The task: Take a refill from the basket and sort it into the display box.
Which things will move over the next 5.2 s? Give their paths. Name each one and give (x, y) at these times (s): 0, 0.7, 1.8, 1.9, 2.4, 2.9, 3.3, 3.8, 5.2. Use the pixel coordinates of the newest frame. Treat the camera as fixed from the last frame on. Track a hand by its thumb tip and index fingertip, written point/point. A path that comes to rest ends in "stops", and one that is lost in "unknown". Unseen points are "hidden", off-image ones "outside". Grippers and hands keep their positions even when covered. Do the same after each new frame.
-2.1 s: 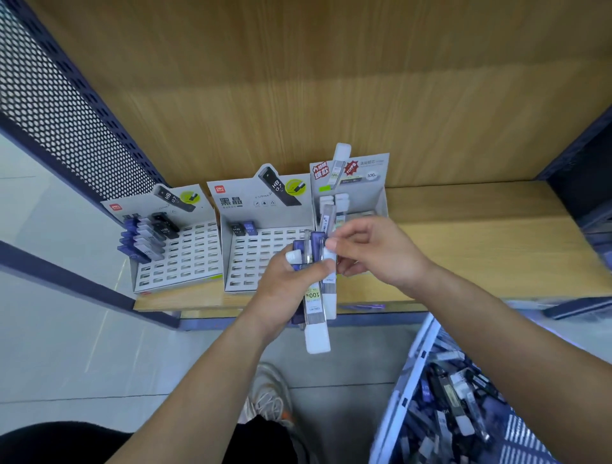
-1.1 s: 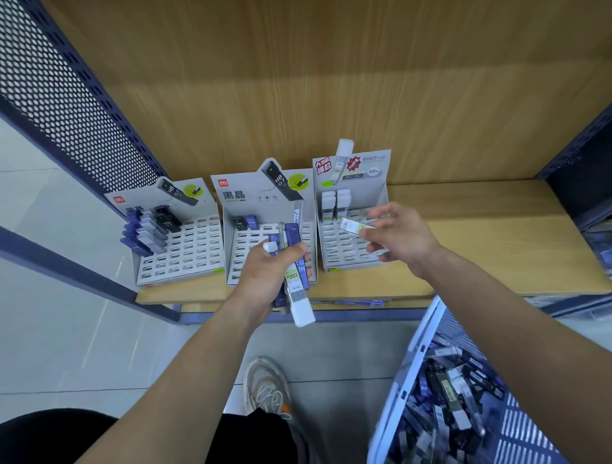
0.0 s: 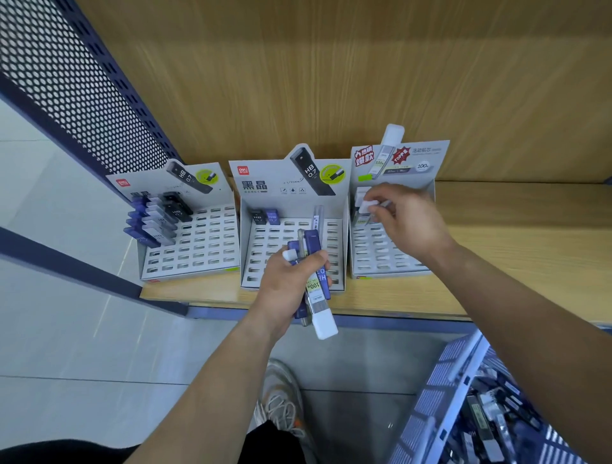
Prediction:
bunch of pencil lead refills: (312, 277) (343, 288) (321, 280) (321, 280) (199, 299) (72, 340) (79, 326) (76, 317) (113, 283)
pale translucent refill case: (318, 220) (363, 227) (376, 249) (372, 249) (288, 237) (153, 236) (156, 238) (149, 245) hidden
blue refill case: (317, 261) (354, 271) (327, 253) (327, 253) (210, 268) (83, 306) (84, 289) (79, 285) (140, 243)
white-capped clear refill case: (318, 298) (345, 311) (330, 295) (330, 295) (205, 319) (81, 353) (87, 340) (85, 330) (125, 298)
left hand: (325, 253)/(323, 257) (362, 265)/(361, 268) (334, 249)/(331, 253) (333, 251)/(330, 254) (218, 278)/(217, 279) (90, 315)/(96, 314) (96, 299)/(96, 301) (90, 286)/(89, 288) (129, 243)/(136, 241)
right hand: (376, 204)/(368, 199) (355, 223)/(358, 239) (374, 257)/(364, 245) (378, 254)/(368, 242) (307, 221)/(296, 223) (159, 217)/(159, 212) (160, 228)/(161, 223) (158, 241)/(154, 238) (149, 204)/(144, 220)

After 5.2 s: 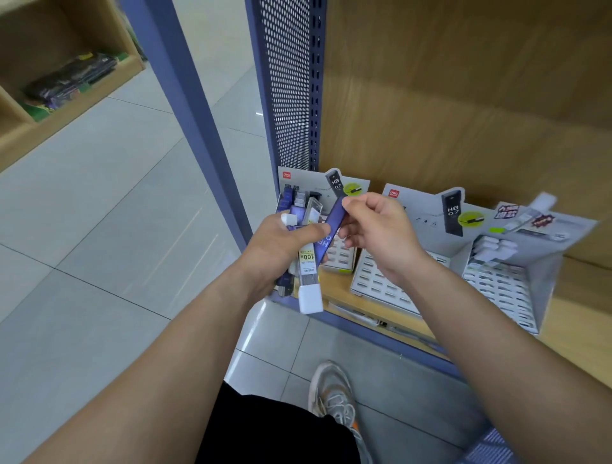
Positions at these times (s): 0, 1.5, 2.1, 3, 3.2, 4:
bunch of pencil lead refills: (303, 254) (220, 279) (228, 274) (239, 270) (240, 266) (296, 253)
blue refill case: (330, 230) (288, 221) (278, 221) (278, 224) (279, 224) hidden
white-capped clear refill case: (308, 268) (224, 290) (232, 285) (242, 281) (243, 277) (300, 261)
left hand: (326, 227)/(328, 227) (248, 251)/(237, 262) (255, 248)/(242, 258) (266, 245)/(256, 255) (267, 239)/(260, 250) (328, 219)/(332, 222)
right hand: (345, 202)/(339, 214) (287, 205)/(283, 193) (279, 209)/(277, 202) (278, 212)/(277, 212) (279, 217)/(276, 214) (335, 202)/(332, 211)

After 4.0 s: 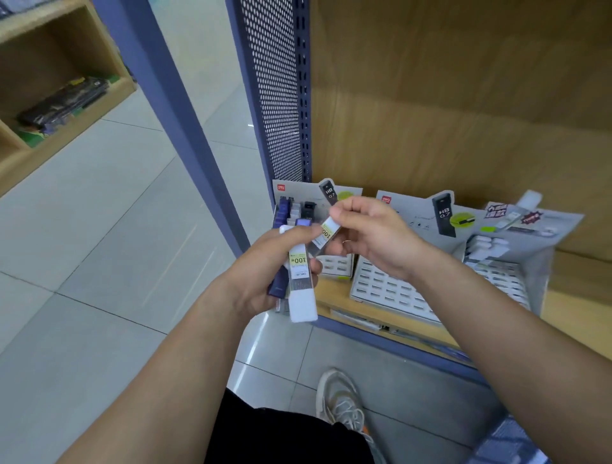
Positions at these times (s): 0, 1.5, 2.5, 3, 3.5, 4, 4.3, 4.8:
bunch of pencil lead refills: (295, 265) (447, 295) (445, 294) (457, 290) (495, 299) (456, 327) (436, 313) (430, 308)
white-capped clear refill case: (326, 232) (515, 259) (498, 255) (504, 256) (504, 256) (504, 256) hidden hidden
white-capped clear refill case: (299, 273) (459, 305) (458, 305) (470, 300) (562, 319) (605, 279) (507, 261) (495, 264)
blue refill case: hidden hidden hidden hidden hidden (461, 313) (441, 302) (429, 298)
left hand: (323, 230)/(328, 232) (462, 276)/(463, 280) (467, 271)/(462, 274) (480, 263)/(477, 271) (551, 268)/(535, 274) (489, 308)/(492, 313) (458, 300)/(462, 293) (449, 291)/(456, 286)
right hand: (330, 213)/(328, 222) (515, 259)/(518, 266) (502, 259)/(510, 256) (514, 256)/(515, 247) (568, 329)/(566, 324) outside (522, 250)/(520, 245) (504, 261)/(503, 261)

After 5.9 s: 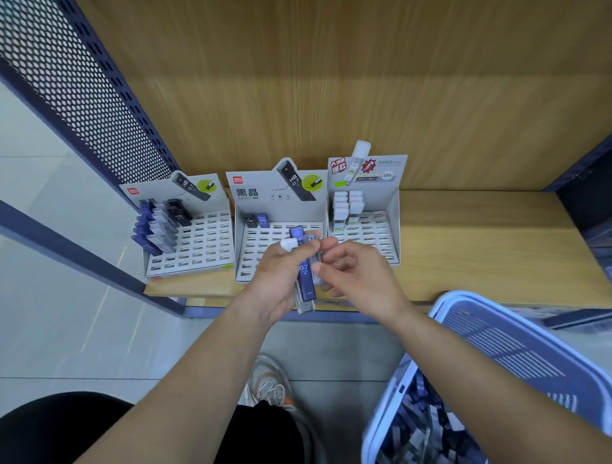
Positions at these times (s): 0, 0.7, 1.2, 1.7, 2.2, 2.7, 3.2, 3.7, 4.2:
bunch of pencil lead refills: (303, 270) (288, 272) (269, 279) (237, 287) (240, 289) (247, 284) (251, 293) (223, 296) (218, 294)
pale translucent refill case: (316, 263) (325, 241) (310, 229) (279, 214) (274, 218) stops
blue refill case: (303, 263) (289, 265) (267, 272) (236, 280) (240, 280) (250, 266) (284, 248) (254, 233) (246, 227)
blue refill case: hidden hidden hidden hidden hidden (246, 297) (252, 299) (225, 301) (219, 298)
white-capped clear refill case: hidden hidden hidden hidden hidden (241, 290) (247, 292) (219, 295) (215, 292)
left hand: (318, 243)/(324, 238) (304, 235)/(310, 244) (285, 248)/(286, 251) (250, 257)/(253, 263) (255, 258)/(258, 263) (261, 254)/(264, 256) (273, 254)/(275, 258) (238, 246)/(246, 250) (242, 251)/(236, 247)
right hand: (315, 265)/(325, 265) (337, 228)/(328, 228) (323, 214)/(321, 206) (285, 205)/(282, 202) (283, 212)/(280, 211) (270, 222)/(267, 225) (292, 227)/(292, 227) (267, 220)/(257, 213) (262, 214)/(262, 202)

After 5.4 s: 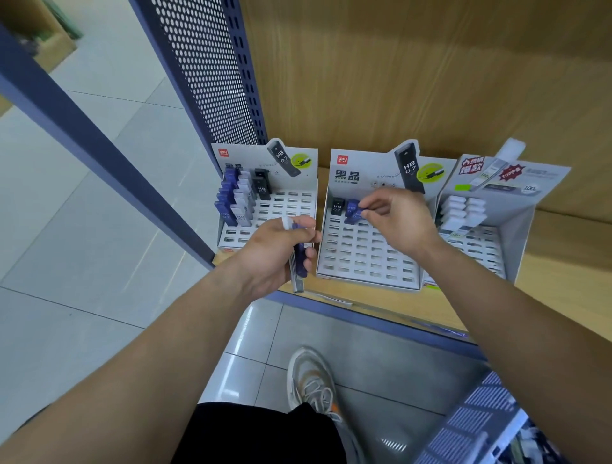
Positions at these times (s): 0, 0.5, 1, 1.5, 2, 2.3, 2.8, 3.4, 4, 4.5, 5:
bunch of pencil lead refills: (295, 255) (301, 254) (321, 257) hidden hidden hidden hidden hidden hidden hidden hidden
blue refill case: (300, 255) (308, 251) (332, 251) (358, 244) (357, 216) (356, 222) (350, 219) stops
white-capped clear refill case: (292, 254) (292, 255) (314, 259) (315, 261) (298, 264) (299, 263) (307, 255) (473, 266) (513, 234) (503, 234) (490, 230)
left hand: (313, 233)/(314, 227) (312, 227)/(320, 234) (341, 229)/(346, 234) (336, 217)/(347, 233) (307, 227)/(315, 240) (308, 227)/(318, 244) (308, 232)/(328, 243) (427, 252)/(430, 252) (439, 266)/(415, 247) stops
right hand: (367, 211)/(362, 207) (357, 209)/(352, 206) (334, 249)/(343, 232) (366, 231)/(360, 214) (367, 209)/(365, 203) (367, 218)/(362, 212) (359, 212)/(354, 211) (472, 247)/(474, 244) (504, 222)/(501, 217) (492, 231)/(488, 225) (483, 227)/(473, 220)

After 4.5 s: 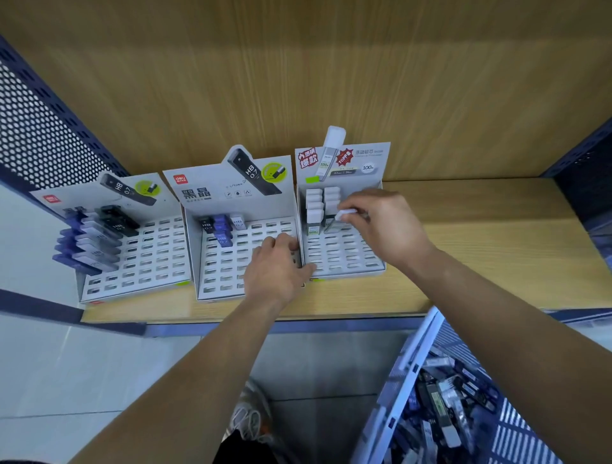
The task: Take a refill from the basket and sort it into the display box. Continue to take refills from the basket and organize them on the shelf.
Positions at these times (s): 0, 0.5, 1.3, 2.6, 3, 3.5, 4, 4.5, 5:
white-capped clear refill case: (338, 219) (331, 217) (357, 238) hidden hidden hidden hidden hidden hidden
left hand: (313, 261)/(294, 244) (313, 260)/(295, 243) (472, 420)/(459, 394) (446, 390)/(438, 342) (446, 388)/(436, 342) (446, 388)/(428, 356) (447, 391)/(427, 363) (453, 389)/(438, 377) (459, 396)/(438, 376)
right hand: (344, 216)/(340, 211) (339, 212)/(330, 208) (538, 376)/(543, 360) (455, 391)/(484, 379) (451, 393)/(484, 385) (452, 401)/(467, 410) (451, 403)/(460, 403) (465, 394)/(460, 397) (456, 399)/(454, 388)

